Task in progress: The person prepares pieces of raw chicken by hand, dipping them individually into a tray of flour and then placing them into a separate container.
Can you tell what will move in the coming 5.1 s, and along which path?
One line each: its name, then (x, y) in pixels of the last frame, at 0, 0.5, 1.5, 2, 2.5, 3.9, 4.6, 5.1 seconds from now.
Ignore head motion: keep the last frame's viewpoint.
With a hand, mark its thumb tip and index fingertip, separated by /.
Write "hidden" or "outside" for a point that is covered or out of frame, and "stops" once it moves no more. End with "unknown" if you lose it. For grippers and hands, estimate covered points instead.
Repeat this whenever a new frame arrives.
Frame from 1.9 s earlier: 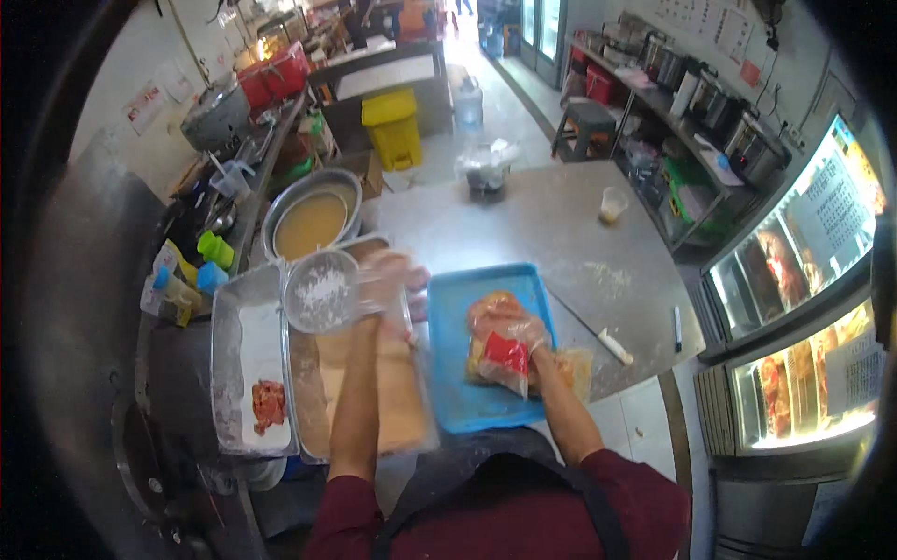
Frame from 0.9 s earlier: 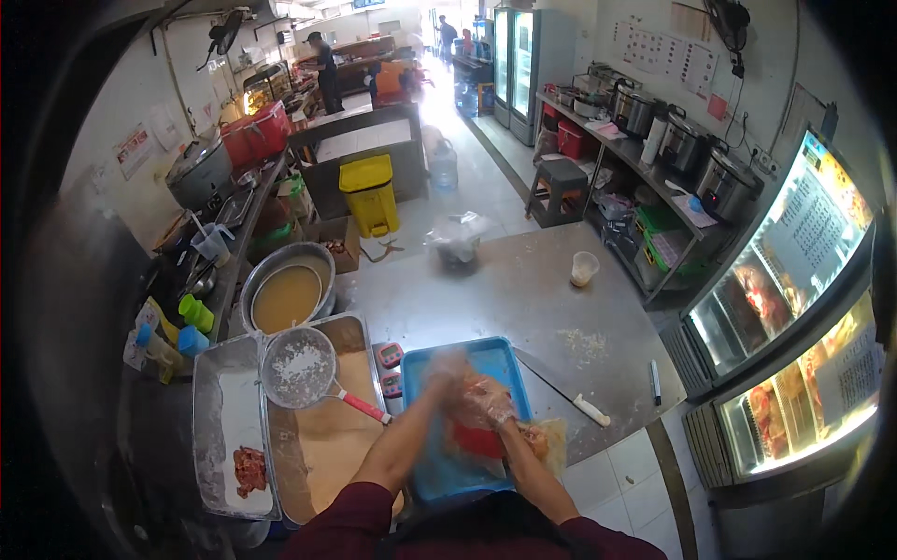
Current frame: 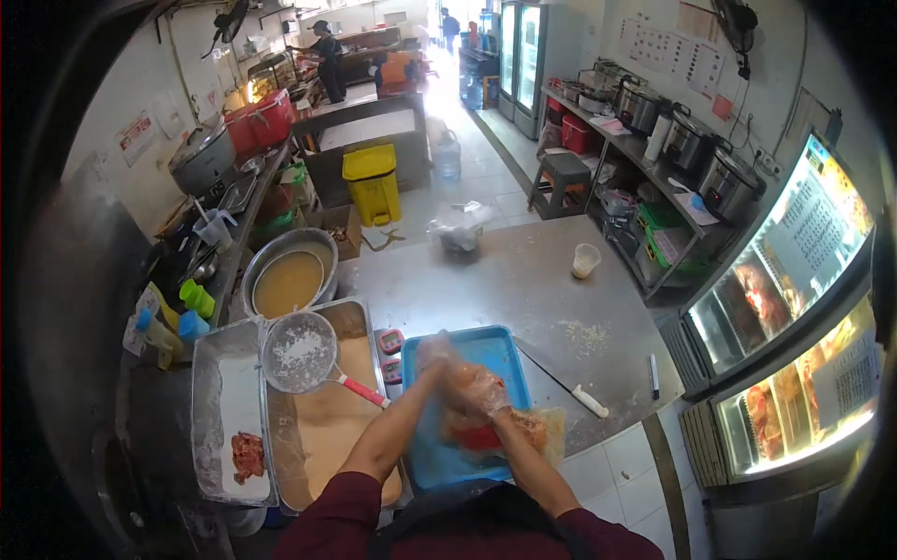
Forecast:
left hand: (448, 340)/(444, 343) (443, 329)/(434, 337) (476, 388)/(478, 374) (455, 407)/(452, 387) (470, 397)/(462, 393) (451, 401)/(456, 378) (462, 391)/(465, 379) (462, 391)/(461, 376)
right hand: (451, 384)/(459, 372) (462, 389)/(470, 374) (492, 390)/(501, 373) (464, 396)/(464, 379) (475, 397)/(473, 386) (462, 395)/(458, 379) (472, 404)/(468, 384) (471, 388)/(468, 383)

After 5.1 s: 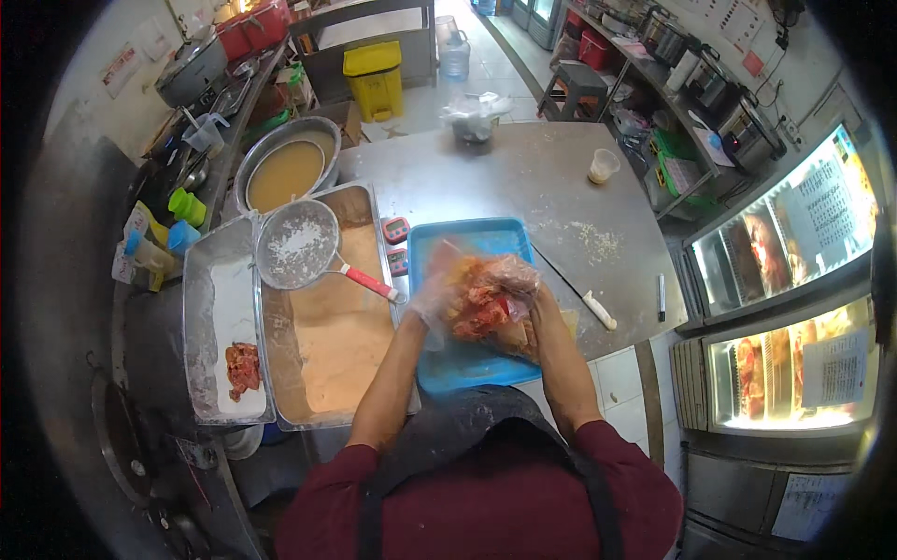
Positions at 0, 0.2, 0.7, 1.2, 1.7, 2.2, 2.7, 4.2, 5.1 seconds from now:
clear plastic chicken bag with red label: (486, 297) (488, 295) (495, 295) (497, 295) (521, 300) (511, 307) (501, 302) (407, 297) (479, 283)
raw chicken piece: hidden (457, 268) (467, 275) (447, 266) (455, 266) (433, 270) (446, 276) (251, 356) (251, 356)
left hand: (474, 285)/(474, 269) (464, 275)/(463, 256) (468, 270)/(479, 255) (444, 271)/(444, 257) (457, 257)/(469, 251) (444, 275)/(448, 256) (471, 278)/(471, 262) (221, 389)/(216, 365) (484, 271)/(478, 275)
right hand: (485, 281)/(481, 276) (480, 271)/(476, 266) (503, 270)/(490, 263) (480, 285)/(478, 269) (524, 291)/(511, 271) (507, 298)/(501, 267) (501, 299)/(502, 272) (232, 286)/(244, 296) (479, 279)/(473, 269)

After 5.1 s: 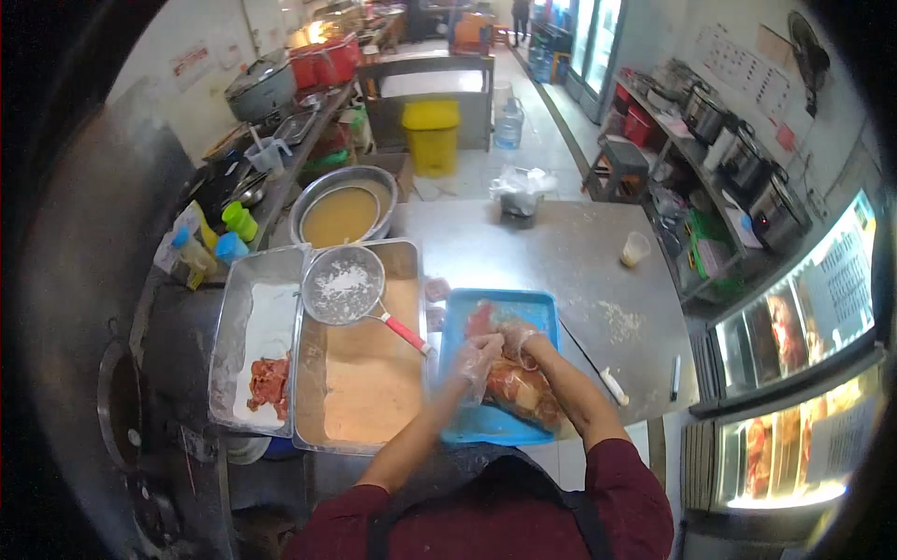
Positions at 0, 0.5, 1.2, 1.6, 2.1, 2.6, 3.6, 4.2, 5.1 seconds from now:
raw chicken piece: hidden hidden (443, 373) (346, 379) (268, 383) (260, 379) (250, 364) (246, 386) (231, 375)
left hand: (507, 340)/(502, 342) (496, 338)/(498, 324) (451, 370)/(461, 363) (320, 373)/(338, 365) (280, 395)/(257, 376) (273, 379)/(257, 368) (260, 387)/(243, 361) (250, 402)/(244, 375) (234, 385)/(223, 367)
right hand: (502, 346)/(498, 336) (497, 335)/(514, 294) (455, 369)/(454, 350) (346, 373)/(349, 360) (257, 377)/(268, 373) (242, 369)/(251, 369) (245, 363)/(251, 345) (246, 400)/(230, 373) (231, 377)/(220, 365)

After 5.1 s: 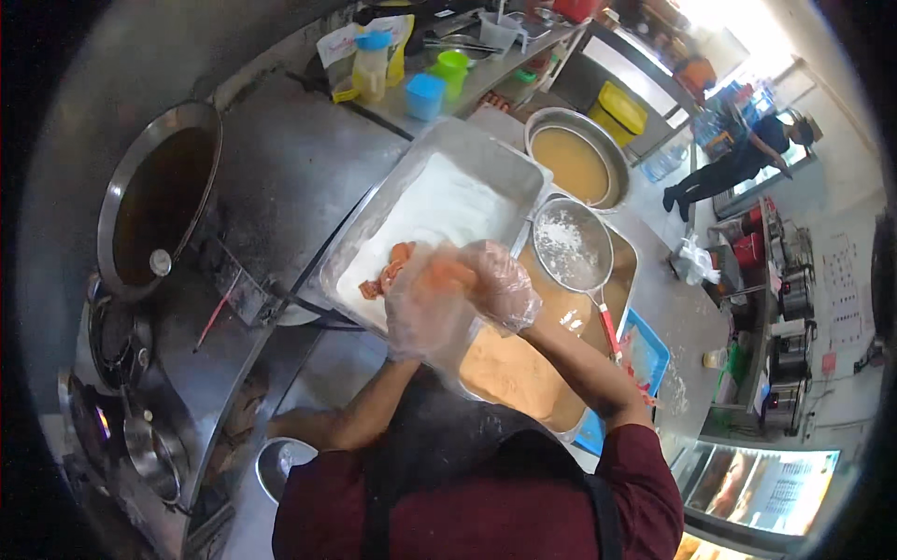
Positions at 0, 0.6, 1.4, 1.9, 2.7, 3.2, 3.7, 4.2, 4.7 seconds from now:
clear plastic chicken bag with red label: (638, 364) (638, 364) (638, 364) (638, 364) (638, 364) (638, 364) (638, 364) (638, 364) (633, 347)
raw chicken piece: (444, 274) (433, 276) (422, 285) (415, 283) (415, 286) (420, 283) (435, 289) stops
left hand: (443, 291)/(436, 257) (422, 272)/(413, 250) (414, 274)/(403, 254) (426, 278)/(403, 260) (400, 268)/(401, 256) (397, 268)/(391, 246) (428, 280)/(406, 252) (553, 336)/(543, 312) (634, 401)/(624, 400)
right hand: (454, 283)/(449, 259) (441, 292)/(435, 263) (443, 305)/(439, 259) (426, 298)/(432, 257) (439, 280)/(443, 264) (430, 275)/(434, 265) (429, 347)/(430, 334) (637, 394)/(639, 387) (647, 360)/(651, 353)

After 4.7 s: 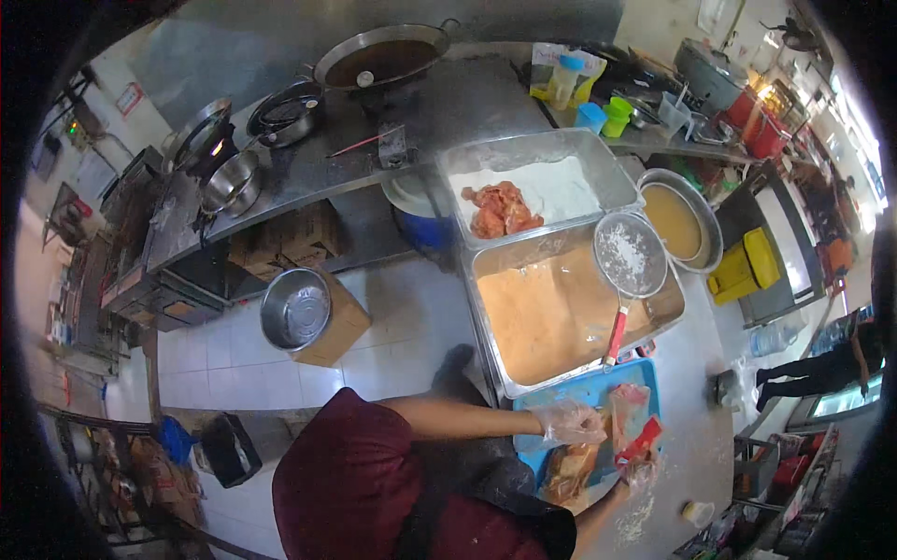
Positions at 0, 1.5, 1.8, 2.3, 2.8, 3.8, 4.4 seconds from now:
clear plastic chicken bag with red label: (634, 423) (626, 453) (641, 433) stops
yellowish plastic bag of chicken: (572, 466) (610, 434) (620, 428) (622, 429) (623, 435) (614, 416) (591, 404)
large knife with white handle: (593, 549) (593, 549) (596, 509) (604, 497) (644, 458) (597, 510) (597, 510)
left hand: (596, 439)/(587, 434) (607, 419)/(607, 419) (633, 399)/(633, 398) (648, 404)/(645, 398) (625, 444)/(625, 438) (629, 389)/(627, 385) (633, 361)/(627, 351)
right hand: (637, 450)/(645, 448) (624, 489)/(622, 492) (565, 524)/(568, 527) (559, 534)/(578, 536) (596, 489)/(616, 492) (613, 430)/(620, 424) (593, 431)/(609, 420)

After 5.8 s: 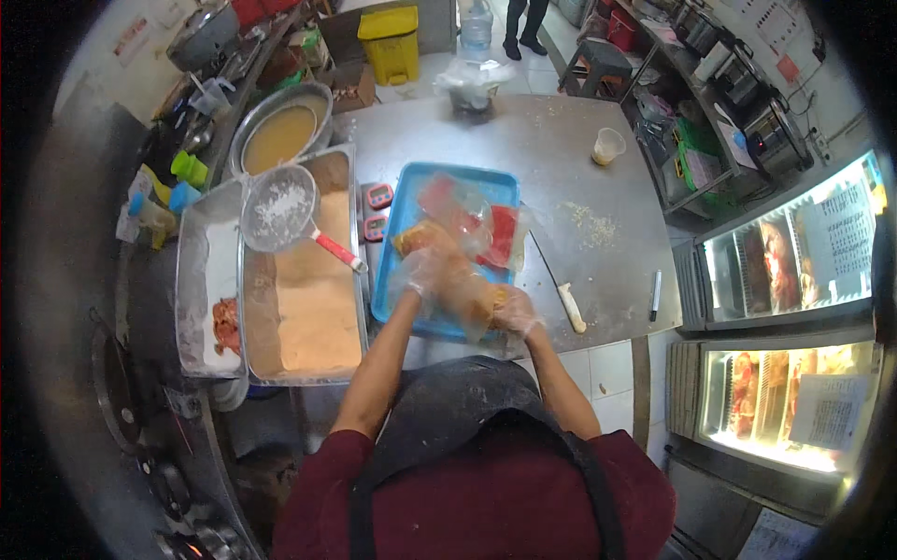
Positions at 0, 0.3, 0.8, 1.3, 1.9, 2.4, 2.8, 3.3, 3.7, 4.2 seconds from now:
yellowish plastic bag of chicken: (448, 272) (449, 266) (440, 269) (440, 269) (440, 269) (461, 276) (460, 272) (451, 268) (454, 254) (455, 261)
raw chicken piece: (491, 301) (510, 298) (341, 315) (224, 326) stops
left hand: (452, 255)/(442, 251) (469, 279)/(476, 268) (311, 324)/(315, 307) (217, 341)/(211, 341) (222, 298)/(265, 266) (445, 239)/(434, 223) (464, 246)/(450, 246) (440, 240)/(429, 229) (443, 219)/(439, 205) (437, 211)/(436, 209)
right hand: (487, 304)/(487, 298) (512, 297)/(508, 280) (357, 304)/(350, 296) (220, 295)/(229, 288) (523, 287)/(523, 291) (461, 297)/(459, 288) (468, 289)/(474, 277) (470, 290)/(475, 278) (465, 286)/(468, 272) (464, 287)/(467, 272)

